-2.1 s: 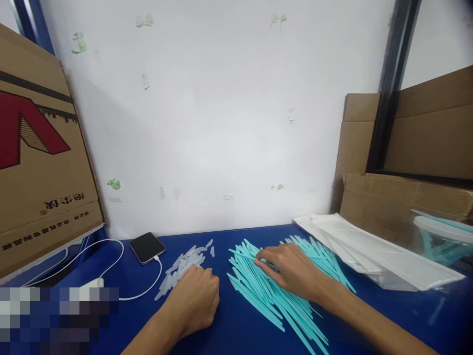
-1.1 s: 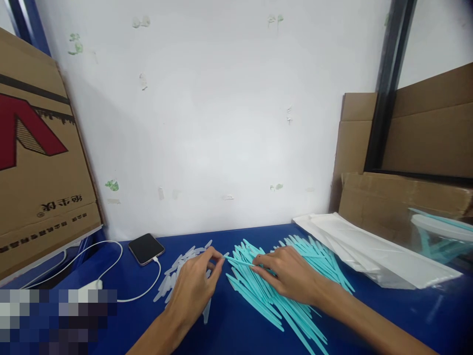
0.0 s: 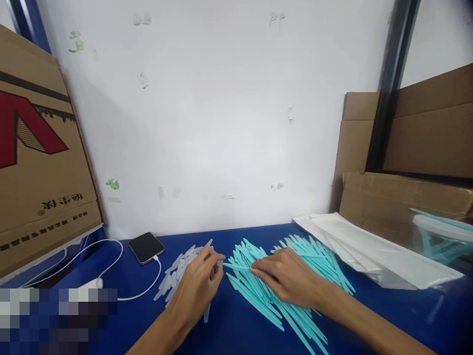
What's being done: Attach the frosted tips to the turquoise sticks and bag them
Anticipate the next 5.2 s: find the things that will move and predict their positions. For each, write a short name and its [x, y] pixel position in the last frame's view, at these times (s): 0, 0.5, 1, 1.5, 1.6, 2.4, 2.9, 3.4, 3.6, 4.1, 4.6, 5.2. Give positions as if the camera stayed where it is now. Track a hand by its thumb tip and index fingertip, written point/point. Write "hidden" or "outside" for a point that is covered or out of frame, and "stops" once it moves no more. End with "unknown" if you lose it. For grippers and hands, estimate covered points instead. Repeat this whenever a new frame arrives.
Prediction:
turquoise stick: [251, 270] [251, 271] [252, 276] [254, 272] [256, 271] [283, 241] hidden hidden hidden hidden hidden hidden
frosted tip: [220, 263] [223, 265] [226, 267] [230, 264] [232, 264] [262, 235] hidden hidden hidden hidden hidden hidden
turquoise stick: hidden hidden hidden hidden hidden hidden hidden [266, 237] [248, 242] [242, 253] [241, 251] [245, 259]
frosted tip: hidden hidden hidden hidden hidden hidden hidden hidden [203, 252] [206, 250] [208, 249] [218, 257]
left hand: [218, 263]/[227, 261] [217, 265]/[226, 262] [216, 264]/[224, 263] [213, 262]/[226, 258] [213, 263]/[229, 258] [223, 271]/[216, 284] [219, 287]/[212, 301] [225, 262]/[224, 269] [216, 244]/[215, 250] [212, 241]/[202, 252] [209, 239]/[199, 250] [220, 245]/[213, 256]
right hand: [255, 270]/[260, 282] [254, 270]/[260, 283] [250, 266]/[253, 288] [251, 263]/[255, 284] [251, 263]/[255, 283] [280, 235]/[284, 247] [274, 246]/[275, 250] [275, 238]/[276, 242] [265, 244]/[263, 250] [259, 254]/[256, 260] [261, 252]/[255, 257] [259, 257]/[253, 263]

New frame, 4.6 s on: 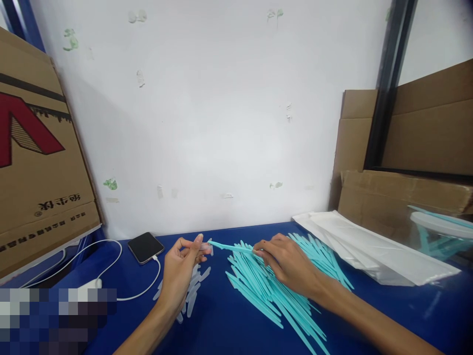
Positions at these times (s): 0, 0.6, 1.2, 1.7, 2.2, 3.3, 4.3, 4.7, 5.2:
turquoise stick: [239, 249] [243, 258] [284, 240] hidden hidden hidden hidden hidden hidden
frosted tip: [206, 248] [216, 257] [264, 233] hidden hidden hidden hidden hidden hidden
turquoise stick: hidden hidden hidden hidden hidden [258, 250] [284, 241] [295, 247] hidden
frosted tip: hidden hidden hidden hidden hidden [229, 253] [267, 236] [279, 239] hidden
left hand: [207, 239]/[197, 249] [218, 244]/[211, 255] [216, 261]/[217, 247] [207, 267]/[206, 267] [208, 262]/[210, 268] [226, 262]/[234, 255] [217, 266]/[219, 247] [217, 269]/[228, 260] [207, 269]/[220, 272]
right hand: [259, 251]/[254, 256] [257, 256]/[251, 262] [278, 234]/[281, 241] [277, 247]/[277, 248] [267, 261]/[277, 267] [259, 249]/[254, 250] [284, 237]/[285, 249] [284, 242]/[287, 247] [269, 259]/[271, 263]

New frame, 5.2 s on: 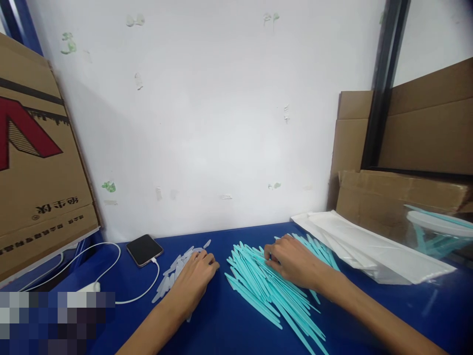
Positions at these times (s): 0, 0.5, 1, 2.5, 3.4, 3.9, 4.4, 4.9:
turquoise stick: hidden [257, 245] [256, 251] [249, 263] hidden hidden hidden hidden
frosted tip: hidden [220, 255] [224, 253] [228, 268] hidden hidden hidden hidden
left hand: [207, 270]/[220, 273] [220, 259]/[227, 257] [224, 256]/[231, 248] [239, 266]/[243, 260] [210, 265]/[209, 257] unknown
right hand: [268, 260]/[271, 264] [266, 246]/[262, 248] [259, 251]/[255, 251] [254, 263]/[249, 265] [293, 242]/[297, 246] [275, 260]/[280, 264] [274, 259]/[281, 264] [279, 256]/[284, 262]

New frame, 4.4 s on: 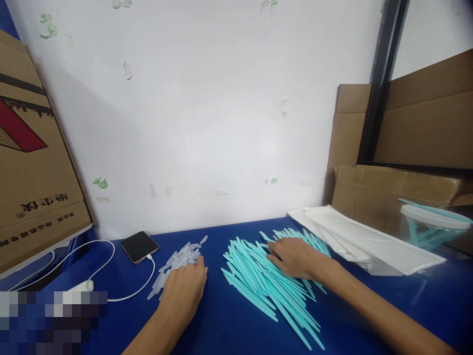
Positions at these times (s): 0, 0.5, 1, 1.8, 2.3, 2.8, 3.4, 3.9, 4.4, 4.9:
turquoise stick: hidden hidden [252, 244] [249, 250] [252, 248] [251, 252] [251, 261] [283, 239] hidden hidden
frosted tip: hidden hidden [219, 258] [224, 257] [228, 254] [230, 257] [233, 263] [264, 232] hidden hidden
right hand: [269, 255]/[276, 259] [275, 251]/[279, 257] [257, 244]/[258, 247] [255, 245]/[257, 252] [257, 244]/[256, 248] [253, 252]/[251, 254] [247, 264]/[248, 265] [280, 236]/[286, 245] [282, 240]/[285, 242] [277, 254]/[279, 260]

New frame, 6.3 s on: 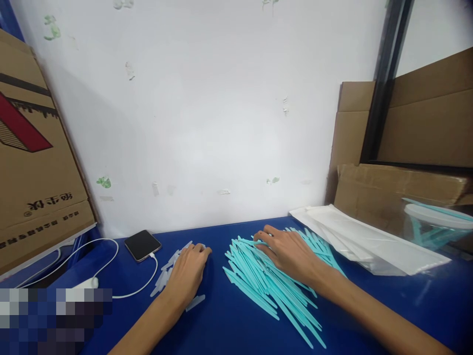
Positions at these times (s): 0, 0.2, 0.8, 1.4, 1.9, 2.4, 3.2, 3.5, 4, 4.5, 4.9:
turquoise stick: [260, 244] [261, 243] [252, 253] [252, 255] [252, 265] [284, 235] hidden hidden hidden hidden hidden
frosted tip: hidden hidden [214, 251] [222, 257] [232, 264] [266, 228] hidden hidden hidden hidden hidden
turquoise stick: hidden hidden hidden hidden hidden hidden hidden [270, 249] [261, 233] [250, 254] [251, 258]
left hand: [204, 257]/[212, 258] [201, 258]/[211, 258] [218, 252]/[223, 245] [225, 250]/[225, 254] [236, 260]/[235, 265] [210, 254]/[209, 261] [201, 267]/[207, 272] [211, 261]/[219, 261] [220, 250]/[223, 247] [219, 242]/[214, 241] [225, 248]/[219, 250]
right hand: [259, 244]/[256, 240] [259, 244]/[256, 241] [256, 254]/[252, 255] [252, 257]/[247, 256] [249, 267]/[242, 266] [279, 231]/[278, 233] [271, 248]/[271, 251] [271, 247]/[273, 253] [265, 234]/[265, 238] [254, 254]/[250, 256] [252, 257]/[247, 262]

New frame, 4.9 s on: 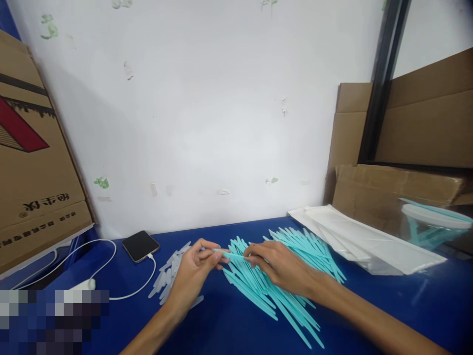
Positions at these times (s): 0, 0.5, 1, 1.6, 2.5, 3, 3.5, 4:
turquoise stick: [249, 258] [263, 240] hidden hidden hidden hidden hidden hidden
frosted tip: [220, 251] [244, 232] hidden hidden hidden hidden hidden hidden
turquoise stick: hidden hidden hidden hidden [251, 254] [251, 262] [291, 233] hidden
frosted tip: [195, 302] [198, 299] [200, 297] [221, 259] [225, 257] [232, 262] [274, 227] hidden
left hand: [223, 249]/[217, 251] [221, 262]/[217, 258] [203, 290]/[202, 295] [219, 264]/[224, 268] [223, 260]/[228, 256] [232, 269]/[238, 257] [194, 262]/[191, 261] [191, 269]/[200, 267]
right hand: [250, 258]/[245, 263] [261, 237]/[260, 241] [286, 237]/[288, 237] [271, 258]/[272, 261] [250, 255]/[247, 256] [247, 266]/[241, 266] [294, 234]/[283, 231] [268, 256]/[274, 261]

